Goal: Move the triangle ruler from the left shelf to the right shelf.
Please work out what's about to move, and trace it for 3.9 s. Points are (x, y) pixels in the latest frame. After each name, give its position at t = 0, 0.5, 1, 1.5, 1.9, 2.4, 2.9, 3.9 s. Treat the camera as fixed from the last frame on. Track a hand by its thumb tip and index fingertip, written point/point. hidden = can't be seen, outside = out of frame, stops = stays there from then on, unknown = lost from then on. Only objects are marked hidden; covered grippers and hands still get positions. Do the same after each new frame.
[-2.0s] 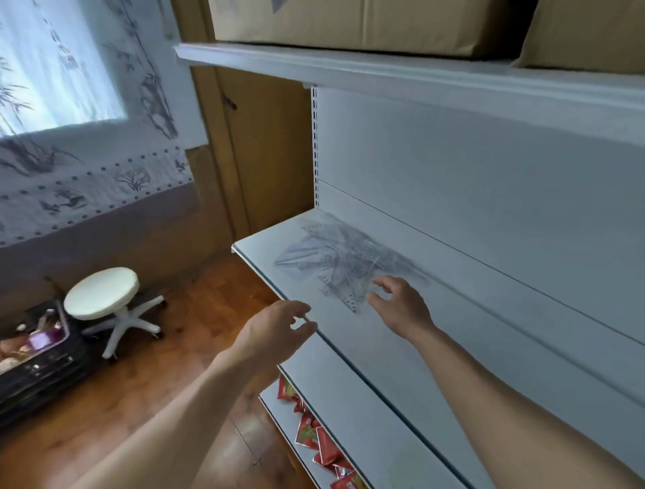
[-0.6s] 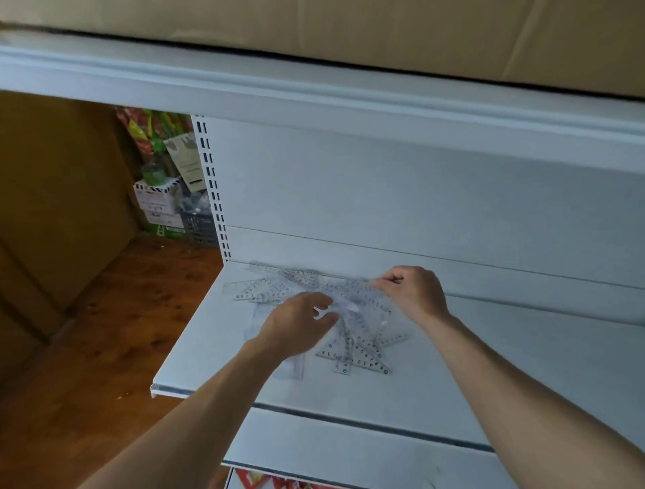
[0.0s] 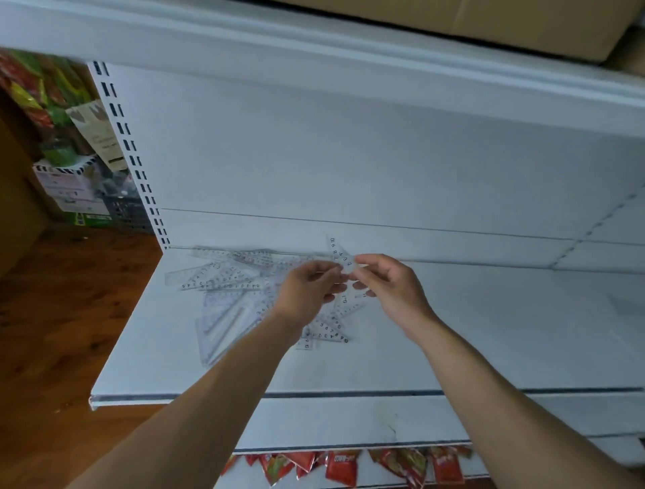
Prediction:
clear triangle ruler with bold black numbers: (341, 257) (517, 303) outside outside outside outside outside outside
left hand: (338, 270)/(342, 272) (493, 320)/(494, 319) outside outside outside outside (631, 307)/(613, 292) (628, 311)/(608, 296)
right hand: (355, 268)/(353, 260) (510, 323)/(515, 319) outside outside outside outside outside outside

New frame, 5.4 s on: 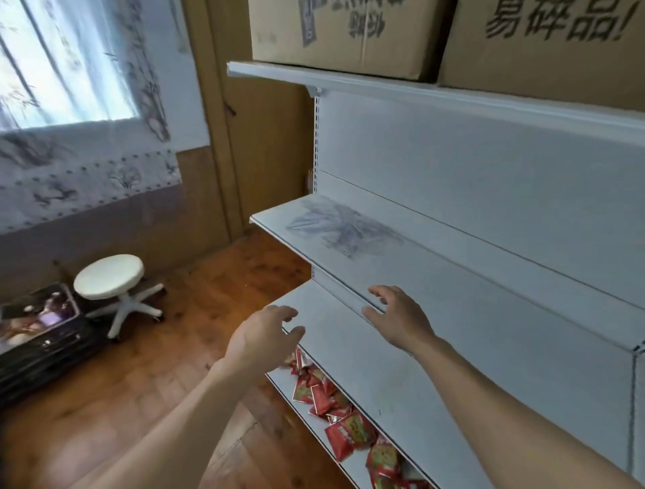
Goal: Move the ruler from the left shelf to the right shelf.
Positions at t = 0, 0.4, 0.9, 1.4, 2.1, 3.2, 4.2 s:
clear straight ruler: hidden hidden hidden hidden (345, 201) (585, 484) outside
left hand: (304, 320)/(299, 305) (292, 262)/(289, 254) (318, 218)/(318, 214) (323, 206)/(326, 204) (336, 193)/(342, 187) (527, 409)/(539, 397) outside
right hand: (365, 304)/(369, 287) (339, 247)/(344, 237) (351, 222)/(357, 215) (361, 221)/(361, 216) (352, 213)/(352, 206) outside unknown

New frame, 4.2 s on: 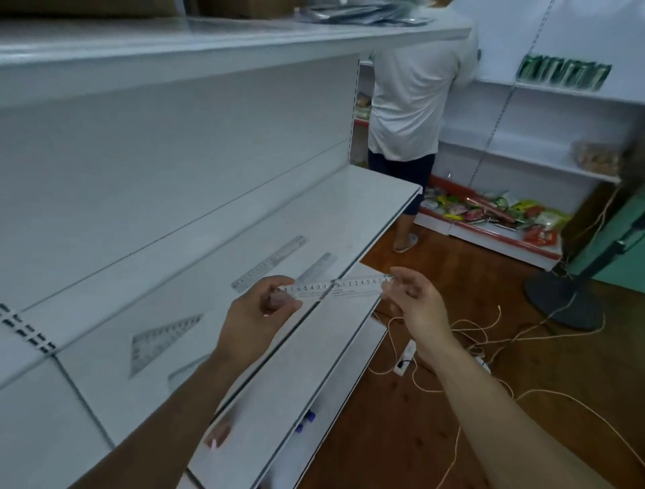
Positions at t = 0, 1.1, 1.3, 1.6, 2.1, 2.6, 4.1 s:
clear straight ruler: (333, 288) (262, 258) (263, 262) (266, 266) stops
left hand: (298, 304)/(294, 286) (245, 271)/(235, 263) (245, 274)/(236, 266) (249, 279)/(238, 273) (252, 277)/(242, 272) (239, 283)/(232, 268) (229, 275)/(226, 259)
right hand: (384, 281)/(388, 269) (298, 234)/(292, 227) (299, 238)/(292, 231) (301, 239)/(293, 235) (302, 239)/(292, 236) (306, 230)/(294, 225) (300, 229)/(291, 227)

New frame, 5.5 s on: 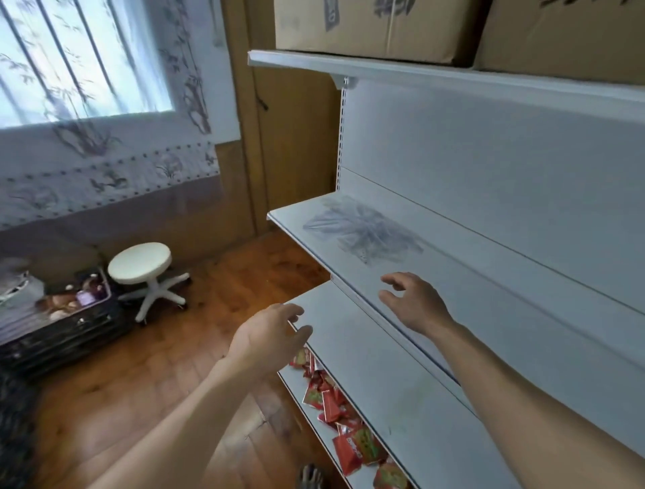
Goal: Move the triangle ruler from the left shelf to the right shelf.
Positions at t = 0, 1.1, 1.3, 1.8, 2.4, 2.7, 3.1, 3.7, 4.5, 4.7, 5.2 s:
small clear triangle ruler with black numbers: hidden hidden (381, 218) (381, 209) (487, 339) outside outside hidden hidden hidden hidden
left hand: (314, 320)/(306, 303) (348, 212)/(353, 208) (347, 212)/(354, 209) (377, 209)/(380, 217) (471, 332)/(484, 335) outside outside unknown
right hand: (380, 289)/(381, 277) (384, 231)/(391, 231) (397, 228)/(397, 235) (392, 232)/(399, 225) (508, 372)/(497, 374) outside outside unknown

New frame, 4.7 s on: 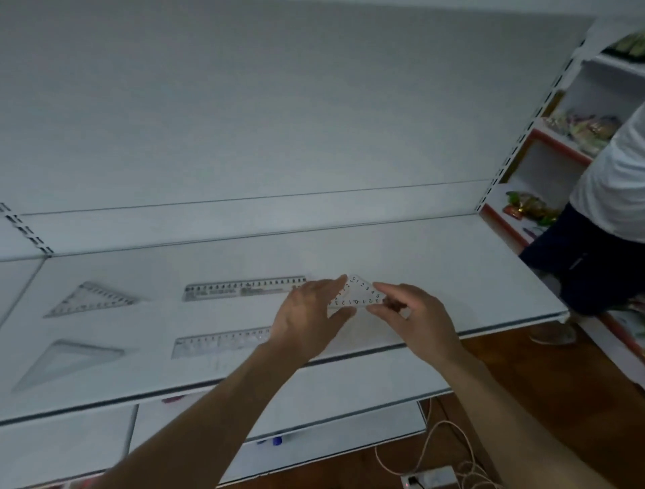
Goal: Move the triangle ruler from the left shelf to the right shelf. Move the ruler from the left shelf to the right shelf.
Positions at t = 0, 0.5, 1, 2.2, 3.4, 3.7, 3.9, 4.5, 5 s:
small clear triangle ruler with black numbers: (357, 293) (373, 275) (375, 275) (364, 278) stops
left hand: (352, 302)/(346, 268) (386, 303)/(366, 265) (389, 304)/(370, 269) (151, 346)/(147, 323) outside outside outside outside outside
right hand: (370, 308)/(372, 283) (379, 281)/(382, 266) (380, 285)/(384, 270) (215, 289)/(217, 276) outside outside outside outside outside

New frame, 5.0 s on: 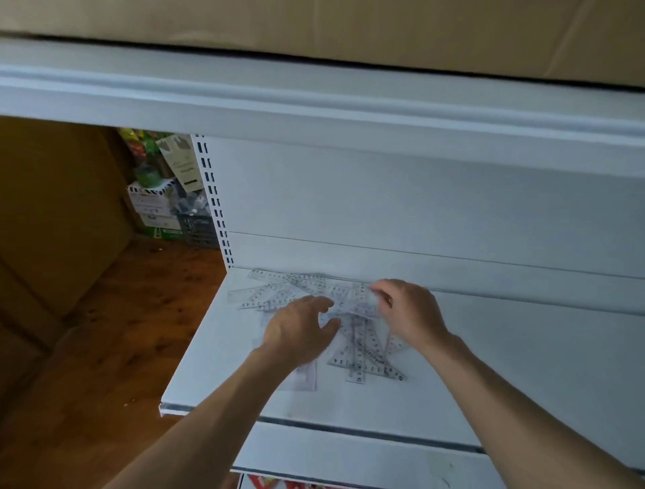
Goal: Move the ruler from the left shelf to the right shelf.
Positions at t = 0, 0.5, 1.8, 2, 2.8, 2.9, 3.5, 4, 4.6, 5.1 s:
clear triangle ruler with faint markings: (359, 297) (409, 308) outside outside outside outside outside outside outside outside
left hand: (339, 312)/(334, 294) (400, 283)/(424, 301) outside outside outside outside outside outside outside outside
right hand: (378, 291)/(370, 288) (413, 311)/(424, 272) outside outside outside outside outside outside outside outside

